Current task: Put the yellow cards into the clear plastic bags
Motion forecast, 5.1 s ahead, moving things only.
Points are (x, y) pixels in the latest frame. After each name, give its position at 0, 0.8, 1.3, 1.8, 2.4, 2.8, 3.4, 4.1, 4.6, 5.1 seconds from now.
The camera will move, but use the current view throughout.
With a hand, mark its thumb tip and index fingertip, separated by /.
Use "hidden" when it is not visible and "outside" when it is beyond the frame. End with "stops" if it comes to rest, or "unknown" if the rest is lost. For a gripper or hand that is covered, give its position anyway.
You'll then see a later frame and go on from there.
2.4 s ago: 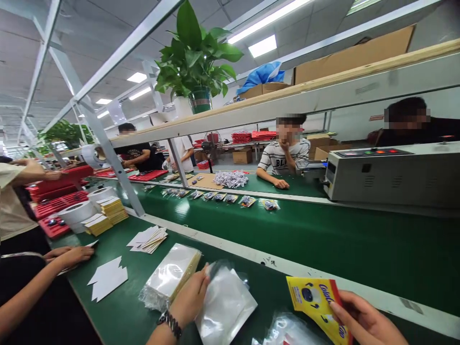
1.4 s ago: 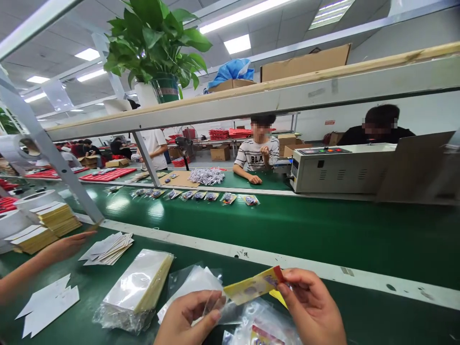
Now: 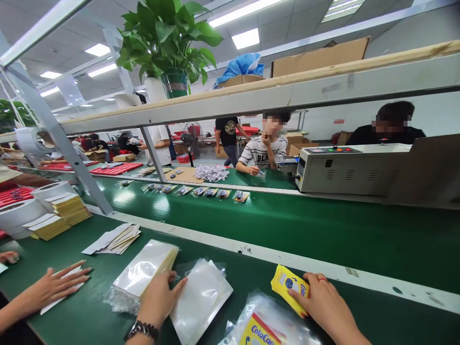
yellow ColaCao card: (292, 287) (281, 278) (272, 270) (247, 284) (249, 334) (260, 332) stops
clear plastic bag: (201, 297) (201, 271) (231, 288) (234, 293) (238, 316) (261, 322) stops
yellow ColaCao card: hidden hidden hidden hidden (297, 287) (283, 283) (302, 288) (297, 277) (294, 279) (275, 268)
clear plastic bag: hidden hidden hidden hidden hidden (203, 298) (201, 295) (201, 296) (202, 295) (203, 282)
left hand: (182, 277)/(178, 280) (193, 264)/(205, 265) (227, 293)/(229, 288) (233, 302)/(233, 291) (235, 301)/(242, 299) (196, 277)/(193, 268) (190, 268)/(194, 269) (176, 275)/(188, 259) (183, 274)/(189, 269) (221, 293)/(228, 286)

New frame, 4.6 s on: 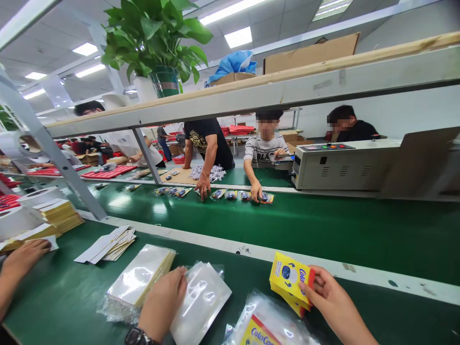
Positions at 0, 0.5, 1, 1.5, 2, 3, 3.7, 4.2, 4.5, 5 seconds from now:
yellow ColaCao card: (293, 278) (273, 270) (259, 277) (249, 331) (264, 340) (264, 340) hidden hidden hidden hidden
clear plastic bag: (200, 299) (200, 287) (233, 304) (238, 319) (265, 330) (265, 330) hidden hidden hidden hidden
yellow ColaCao card: hidden hidden hidden (294, 286) (289, 286) (257, 276) (248, 341) (263, 337) stops
clear plastic bag: hidden hidden hidden hidden (200, 301) (228, 299) (238, 321) (263, 328) stops
yellow ColaCao card: hidden hidden hidden hidden hidden hidden (291, 286) (290, 288) (294, 286) (299, 280)
clear plastic bag: hidden hidden hidden hidden hidden hidden hidden (203, 304) (198, 300) (194, 283)
left hand: (180, 279)/(186, 273) (218, 298)/(225, 290) (233, 308)/(230, 297) (234, 316)/(236, 303) (182, 286)/(177, 283) (228, 300)/(232, 297) (234, 309)/(237, 309) (190, 288)/(189, 278) (184, 278)/(187, 283) (186, 274)/(193, 271)
right hand: (300, 280)/(300, 274) (290, 274)/(288, 266) (284, 277)/(286, 270) (250, 332)/(242, 312) (293, 287)/(299, 278) (282, 279)/(284, 271) (246, 326)/(239, 314) (293, 287)/(298, 275) (297, 288)/(304, 289) (306, 277)/(307, 284)

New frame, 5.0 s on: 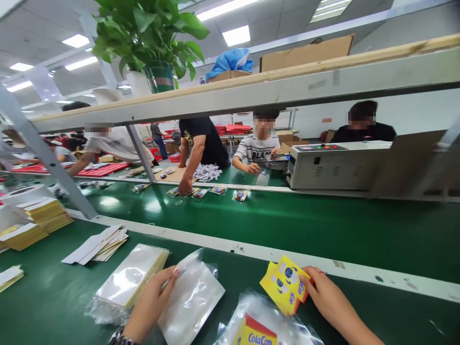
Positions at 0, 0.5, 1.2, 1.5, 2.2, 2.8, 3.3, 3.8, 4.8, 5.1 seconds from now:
yellow ColaCao card: (293, 278) (276, 275) (259, 288) (254, 295) (243, 291) (261, 342) stops
clear plastic bag: (188, 283) (232, 302) (229, 304) (235, 312) (234, 300) (260, 328) stops
yellow ColaCao card: hidden hidden hidden hidden (284, 278) (284, 278) (290, 288) (297, 268) (300, 267) (288, 264)
clear plastic bag: hidden hidden hidden hidden hidden (199, 299) (193, 301) (191, 296) (219, 281) (229, 294)
left hand: (180, 273)/(187, 270) (222, 301)/(226, 306) (225, 304)/(232, 304) (230, 305)/(235, 309) (226, 301)/(231, 301) (194, 281)/(194, 272) (181, 275)/(182, 282) (181, 275)/(179, 275) (207, 273)/(213, 274) (225, 288)/(224, 288)
right hand: (300, 275)/(300, 281) (291, 273)/(291, 261) (278, 275)/(273, 274) (276, 285)/(263, 272) (259, 288)/(249, 283) (265, 297)/(264, 283) (296, 290)/(300, 291) (303, 269)/(304, 278) (301, 280)/(304, 275) (303, 269)/(299, 264)

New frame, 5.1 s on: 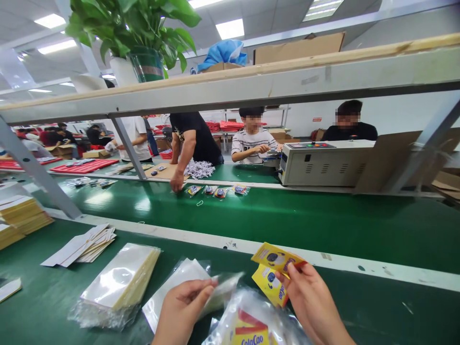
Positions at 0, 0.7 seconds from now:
yellow ColaCao card: (277, 259) (233, 282)
left hand: (215, 285)/(214, 285) (220, 297)/(217, 289)
right hand: (291, 263)/(287, 258) (262, 278)/(251, 277)

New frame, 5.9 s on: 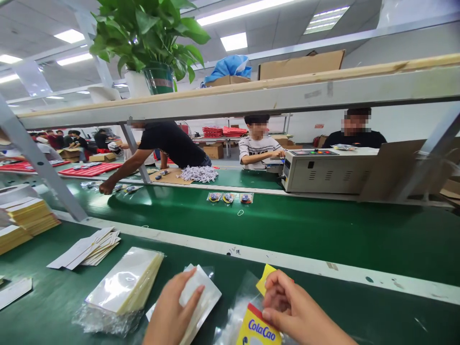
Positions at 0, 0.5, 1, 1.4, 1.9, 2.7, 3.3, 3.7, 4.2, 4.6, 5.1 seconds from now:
yellow ColaCao card: (260, 328) (282, 343) stops
clear plastic bag: (253, 314) (279, 330) stops
yellow ColaCao card: (267, 279) (279, 289) (291, 271) (270, 266) (267, 260) (263, 263) (258, 268) (254, 275) (249, 276) (236, 297) (257, 341)
clear plastic bag: (193, 299) (187, 304) (183, 304) (211, 301) (214, 292) (213, 304) (224, 303) (224, 297) (223, 298) (227, 301) (257, 329)
left hand: (199, 288)/(198, 272) (182, 284)/(177, 284) (178, 274)/(169, 283) (204, 284)/(208, 282) (200, 276)/(208, 270) (203, 289)/(209, 292) (211, 295)/(222, 294) (217, 298)/(221, 296) (218, 300)/(222, 295) (222, 303)/(228, 303) (178, 281)/(169, 275)
right hand: (265, 309)/(261, 294) (294, 300)/(300, 298) (296, 275)/(299, 281) (281, 267)/(281, 267) (280, 262)/(279, 260) (280, 267)/(281, 259) (277, 274)/(281, 269) (279, 277)/(282, 272) (275, 277)/(276, 271) (251, 301)/(242, 295) (272, 291)/(273, 273)

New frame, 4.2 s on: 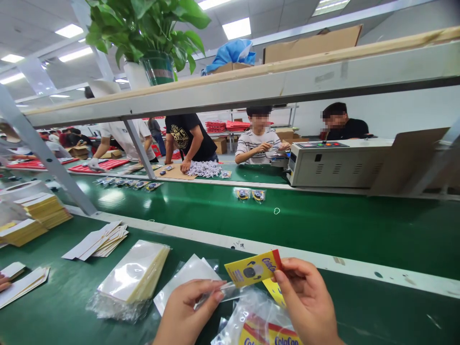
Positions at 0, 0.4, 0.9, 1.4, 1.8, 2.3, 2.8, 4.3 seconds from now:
yellow ColaCao card: (253, 269) (241, 290) (262, 332) (262, 332) (262, 332) (262, 332) (262, 332) hidden
clear plastic bag: (227, 290) (231, 293) (261, 321) (261, 321) (261, 321) (261, 321) (261, 321) hidden
yellow ColaCao card: (275, 291) (276, 283) (277, 278) (285, 281) (300, 277) (270, 282) (249, 293) (256, 327)
clear plastic bag: hidden hidden (193, 296) (192, 280) (199, 284) (237, 297) (239, 297) (250, 318)
left hand: (222, 293)/(226, 288) (226, 296)/(232, 295) (183, 273)/(174, 266) (181, 261)/(184, 262) (202, 271)/(202, 269) (242, 299)/(243, 293) (236, 302)/(237, 293) (189, 265)/(194, 266)
right hand: (280, 271)/(282, 266) (256, 294)/(247, 289) (277, 284)/(278, 266) (296, 294)/(304, 292) (303, 272)/(308, 276) (290, 280)/(282, 271) (280, 304)/(263, 300) (270, 316)/(259, 284)

